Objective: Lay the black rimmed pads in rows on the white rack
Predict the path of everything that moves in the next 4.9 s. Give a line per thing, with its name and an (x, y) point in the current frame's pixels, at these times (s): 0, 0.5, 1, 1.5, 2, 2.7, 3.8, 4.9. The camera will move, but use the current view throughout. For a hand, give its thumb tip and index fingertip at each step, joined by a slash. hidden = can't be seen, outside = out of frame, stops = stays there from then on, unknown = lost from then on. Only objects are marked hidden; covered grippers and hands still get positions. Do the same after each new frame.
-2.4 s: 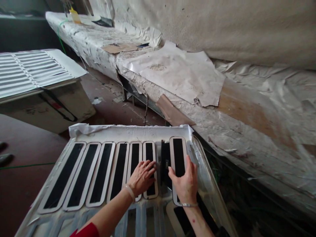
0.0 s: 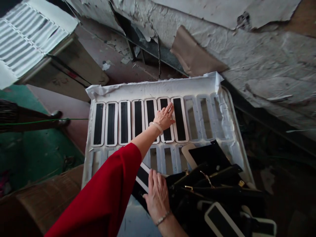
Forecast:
black pad with pale rim: (144, 178) (178, 154) (231, 117) (225, 112) (202, 119) (194, 117) (193, 117) (195, 118)
black pad with pale rim: hidden hidden hidden hidden hidden hidden (182, 174) (185, 208)
left hand: (175, 121)/(174, 106) (176, 126)/(176, 109) (174, 127)/(185, 117) (183, 127)/(186, 117) (184, 125)/(187, 117) (184, 123)/(190, 114) (188, 125)/(190, 114) (192, 133)/(189, 114)

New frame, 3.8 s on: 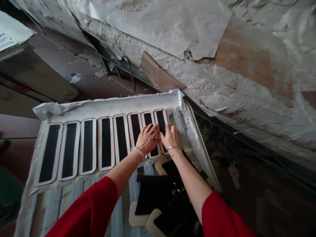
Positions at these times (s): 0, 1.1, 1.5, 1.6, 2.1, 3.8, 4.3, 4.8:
black pad with pale rim: (153, 197) outside (181, 177) (187, 169) (187, 162) (218, 128) (195, 133) (180, 126)
left hand: (158, 139)/(159, 128) (163, 147)/(158, 128) (161, 147)/(159, 130) (161, 148)/(159, 130) (160, 149)/(160, 130) (184, 180)/(182, 183) unknown
right hand: (160, 132)/(167, 124) outside (177, 163)/(173, 157) (183, 159)/(178, 146) (188, 173)/(176, 162) (208, 135)/(223, 119) (190, 138)/(200, 123) (177, 132)/(183, 119)

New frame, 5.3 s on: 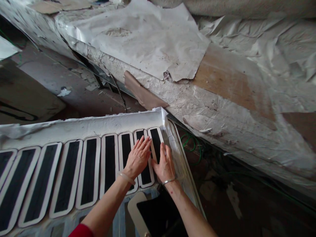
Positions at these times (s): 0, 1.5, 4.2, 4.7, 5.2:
black pad with pale rim: hidden hidden (201, 189) (200, 145) (184, 154)
left hand: (149, 151)/(151, 141) (155, 156)/(151, 138) (177, 198)/(176, 202) (161, 167)/(165, 153) (162, 164)/(165, 152)
right hand: (155, 158)/(162, 143) (163, 163)/(163, 152) unknown

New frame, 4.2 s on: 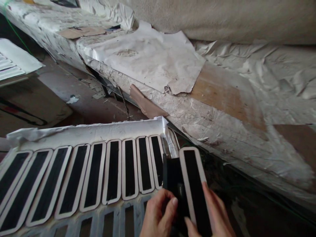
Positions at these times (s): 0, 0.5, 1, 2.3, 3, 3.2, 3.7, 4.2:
black pad with pale rim: (196, 191) (196, 152) (182, 161) (170, 156) stops
left hand: (175, 199)/(174, 205) (161, 173)/(165, 160) (162, 170)/(165, 159) (164, 152)/(164, 140) (165, 152)/(164, 140) (164, 152)/(164, 141) (160, 168)/(162, 153) outside

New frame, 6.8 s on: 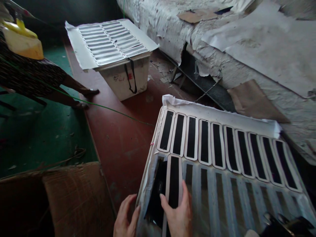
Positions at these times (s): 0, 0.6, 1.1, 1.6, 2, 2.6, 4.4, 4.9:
black pad with pale rim: (174, 191) (164, 189) (159, 184) (157, 185) (158, 185) (160, 187) stops
left hand: (136, 209)/(135, 198) (143, 193)/(144, 186) (152, 179)/(152, 181) (150, 177)/(149, 183) (151, 177)/(148, 182) (161, 180)/(169, 172) unknown
right hand: (166, 192)/(184, 181) (157, 187)/(174, 177) (156, 183)/(169, 176) (159, 188)/(167, 176) (159, 189)/(167, 176) (164, 189)/(166, 175) outside outside

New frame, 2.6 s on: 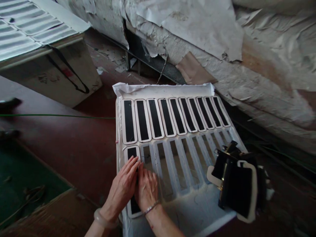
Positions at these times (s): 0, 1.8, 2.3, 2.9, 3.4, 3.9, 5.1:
black pad with pale rim: (241, 189) (241, 189) (251, 188) (185, 209) (197, 226) (186, 195) (159, 172)
right hand: (142, 178)/(141, 165) (219, 199)/(222, 195) (243, 205)/(239, 196) (227, 208)/(226, 194) outside/(179, 221) (190, 212)/(196, 186) (152, 174)/(168, 162)

